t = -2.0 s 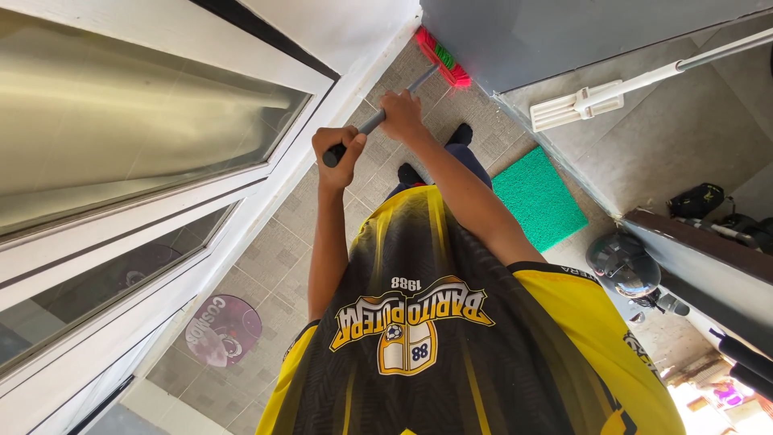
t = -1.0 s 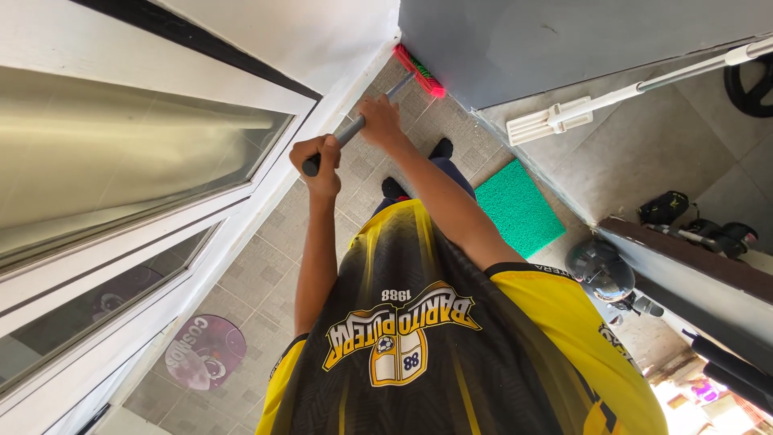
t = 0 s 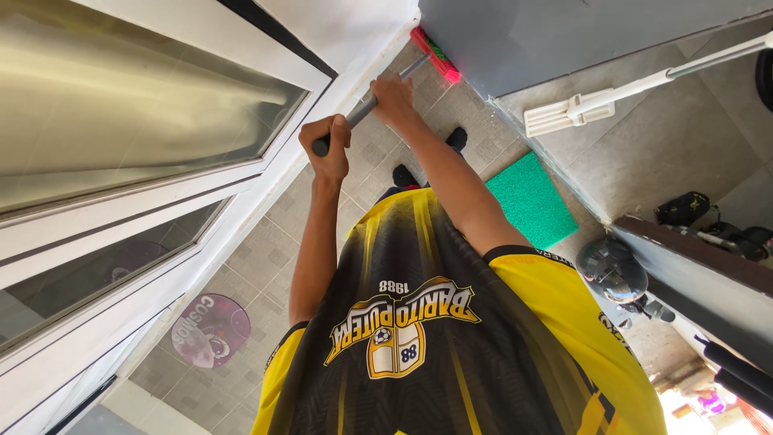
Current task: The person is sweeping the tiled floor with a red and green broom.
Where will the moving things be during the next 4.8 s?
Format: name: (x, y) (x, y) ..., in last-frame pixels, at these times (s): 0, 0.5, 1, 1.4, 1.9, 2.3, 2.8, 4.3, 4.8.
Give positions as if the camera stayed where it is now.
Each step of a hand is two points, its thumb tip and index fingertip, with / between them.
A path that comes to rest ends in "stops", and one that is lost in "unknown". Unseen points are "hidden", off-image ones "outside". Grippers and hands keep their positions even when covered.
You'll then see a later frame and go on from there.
red and green broom with grey handle: (402, 75) (394, 94) (378, 147) (350, 215) (316, 290) (277, 337) (229, 395) (383, 281) (391, 202)
left hand: (340, 115)/(344, 145) (333, 143)/(344, 170) (332, 211)/(342, 233) (326, 299)/(339, 311) (314, 379)/(329, 387) (275, 432)/outside outside (446, 418)/(433, 397) (461, 324)/(451, 306)
right hand: (375, 101)/(377, 96) (373, 127)/(373, 117) (366, 169)/(364, 162) (355, 224)/(353, 219) (338, 290)/(334, 284) (311, 328)/(306, 322) (278, 366)/(270, 366) (406, 264)/(396, 257) (413, 200)/(401, 191)

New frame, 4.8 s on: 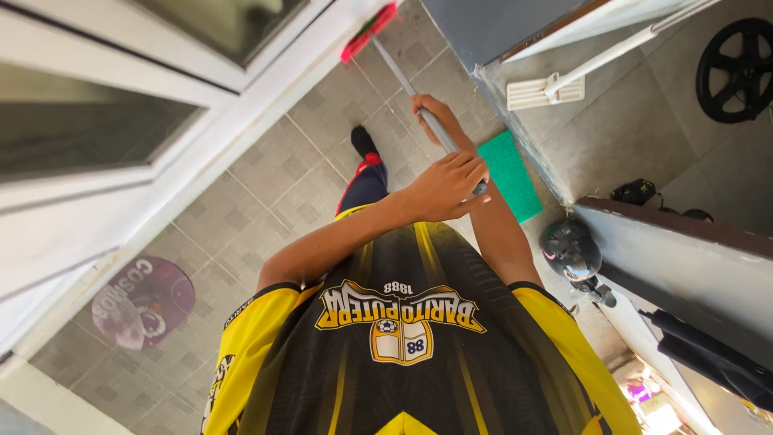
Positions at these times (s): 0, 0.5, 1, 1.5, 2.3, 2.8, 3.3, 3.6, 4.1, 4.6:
red and green broom with grey handle: (409, 89) (427, 66) outside (408, 16) (421, 65) (466, 160) (490, 177) (473, 152) (390, 159) (375, 223)
left hand: (488, 200)/(479, 180) (504, 172)/(486, 156) (481, 109)/(452, 85) (436, 66)/(399, 71) (439, 130)/(412, 135) (470, 244)/(453, 245) (496, 263)/(480, 263) (470, 225)/(452, 232) (412, 239)/(400, 256) (411, 305)/(403, 321)
right hand: (420, 116)/(410, 102) (429, 105)/(432, 99) (430, 35)/(440, 34) (391, 70)/(393, 70) (404, 100)/(409, 90) (441, 179)/(449, 175) (465, 192)/(470, 189) (444, 168)/(448, 166) (382, 181)/(382, 177) (369, 236)/(373, 231)

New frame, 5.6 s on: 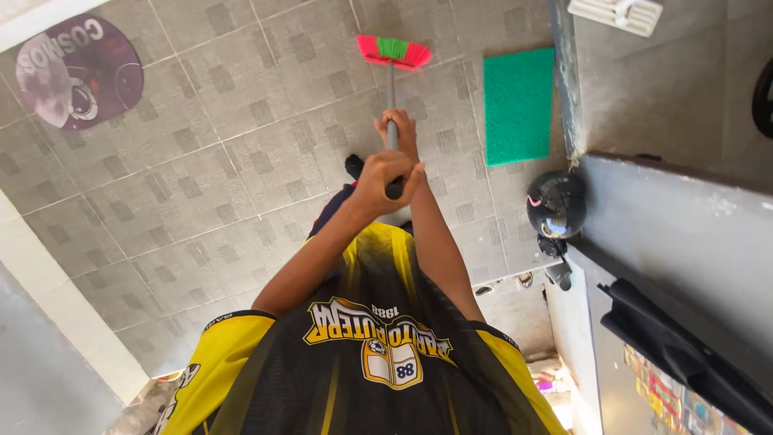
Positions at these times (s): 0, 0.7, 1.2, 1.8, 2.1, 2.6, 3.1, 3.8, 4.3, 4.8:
red and green broom with grey handle: (391, 104) (431, 222) (473, 302) (436, 293) (462, 291) (457, 297) (405, 223) (404, 157) (404, 40) outside
left hand: (422, 169)/(403, 184) (435, 204)/(425, 225) (457, 257)/(454, 265) (447, 355)/(427, 355) (475, 299)/(460, 303) (438, 255)/(433, 264) (400, 271)/(375, 274) (382, 141)/(370, 156) outside/(326, 13) outside
right hand: (374, 123)/(384, 117) (415, 211)/(424, 208) (463, 297)/(470, 299) (404, 256)/(413, 258) (446, 270)/(449, 272) (442, 288)/(449, 293) (384, 198)/(396, 199) (397, 152)/(407, 156) (391, 60)/(405, 60) outside

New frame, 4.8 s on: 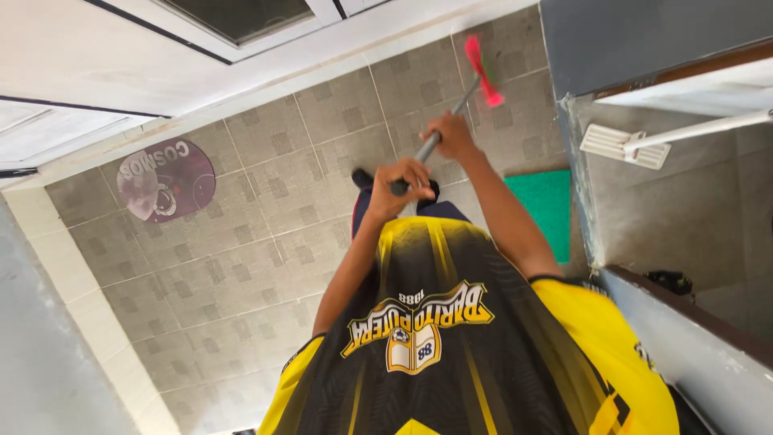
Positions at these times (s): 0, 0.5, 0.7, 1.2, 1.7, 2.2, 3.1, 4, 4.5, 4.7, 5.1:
red and green broom with grey handle: (455, 111) (374, 85) (350, 91) (361, 88) (359, 77) (386, 173) (390, 113) (351, 137) (365, 177) (388, 208) (434, 289)
left hand: (433, 193)/(417, 192) (326, 134)/(315, 146) (302, 139)/(293, 152) (332, 195)/(310, 180) (369, 179)/(357, 169) (412, 287)/(395, 268) (422, 219)/(402, 209) (375, 286)/(355, 262) (385, 311)/(385, 295) (385, 354)/(384, 331) outside/(420, 413)
right hand: (419, 134)/(434, 136) (363, 122)/(363, 113) (345, 132)/(345, 123) (361, 125)/(367, 121) (367, 104)/(371, 103) (390, 188)/(395, 190) (393, 135)/(399, 130) (347, 165)/(351, 160) (359, 198)/(361, 191) (382, 224)/(384, 218) (430, 296)/(426, 298)

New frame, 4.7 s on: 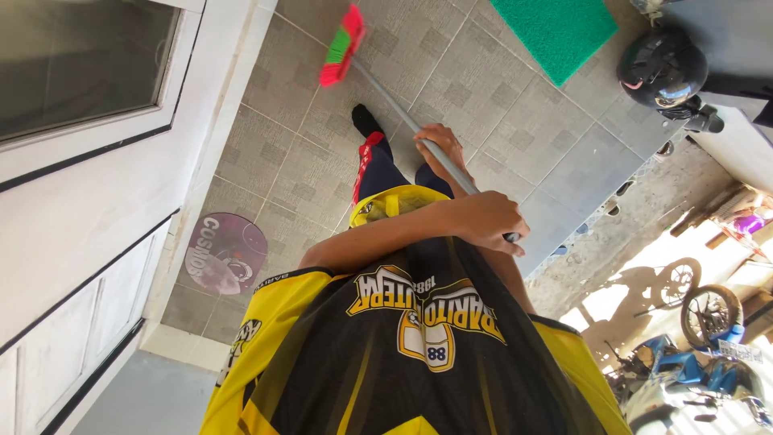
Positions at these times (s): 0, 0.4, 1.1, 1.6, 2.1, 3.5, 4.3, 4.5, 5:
red and green broom with grey handle: (412, 126) (515, 163) (516, 192) (558, 199) (529, 232) (670, 229) (735, 266) (711, 275) (617, 269)
left hand: (520, 257)/(502, 237) (607, 300)/(589, 280) (606, 333)/(571, 317) (574, 318)/(566, 311) (528, 360)/(511, 367) (712, 346)/(701, 341) outside/(757, 385) outside/(764, 410) (717, 359)/(701, 357)
right hand: (416, 145)/(414, 138) (511, 171)/(508, 176) (468, 197)/(483, 195) (515, 195)/(523, 198) (473, 223)/(483, 222) (616, 221)/(628, 227) (649, 250)/(661, 254) (625, 267)/(640, 265) (569, 268)/(582, 264)

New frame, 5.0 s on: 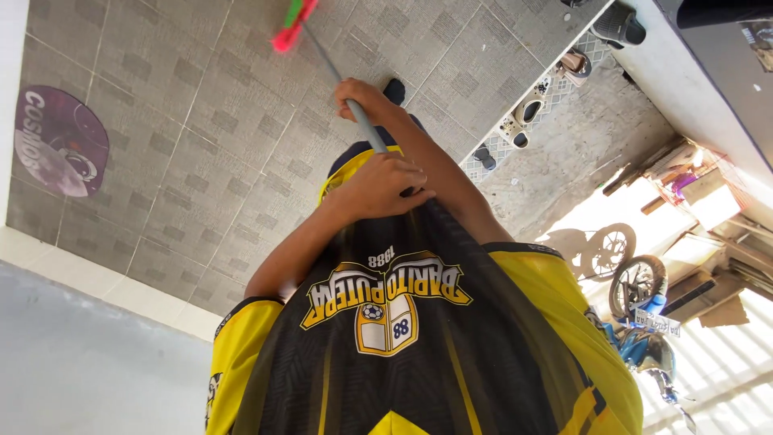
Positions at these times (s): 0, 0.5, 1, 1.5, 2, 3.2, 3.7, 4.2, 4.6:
red and green broom with grey handle: (337, 77) (412, 122) (481, 160) (536, 208) (485, 206) (497, 227) (388, 273) (363, 249) (408, 250)
left hand: (430, 196)/(409, 192) (453, 264)/(444, 256) (483, 291)/(480, 283) (522, 259)/(503, 252) (580, 339)/(549, 335) (425, 298)/(422, 302) (461, 374)/(432, 377) (412, 349)/(393, 352) (395, 303)/(381, 305)
right hand: (338, 116)/(348, 105) (406, 143)/(417, 140) (460, 161)/(472, 163) (509, 185)/(522, 189) (444, 204)/(458, 201) (477, 210)/(485, 208) (373, 264)/(383, 248) (366, 249)/(377, 243) (403, 233)/(416, 231)

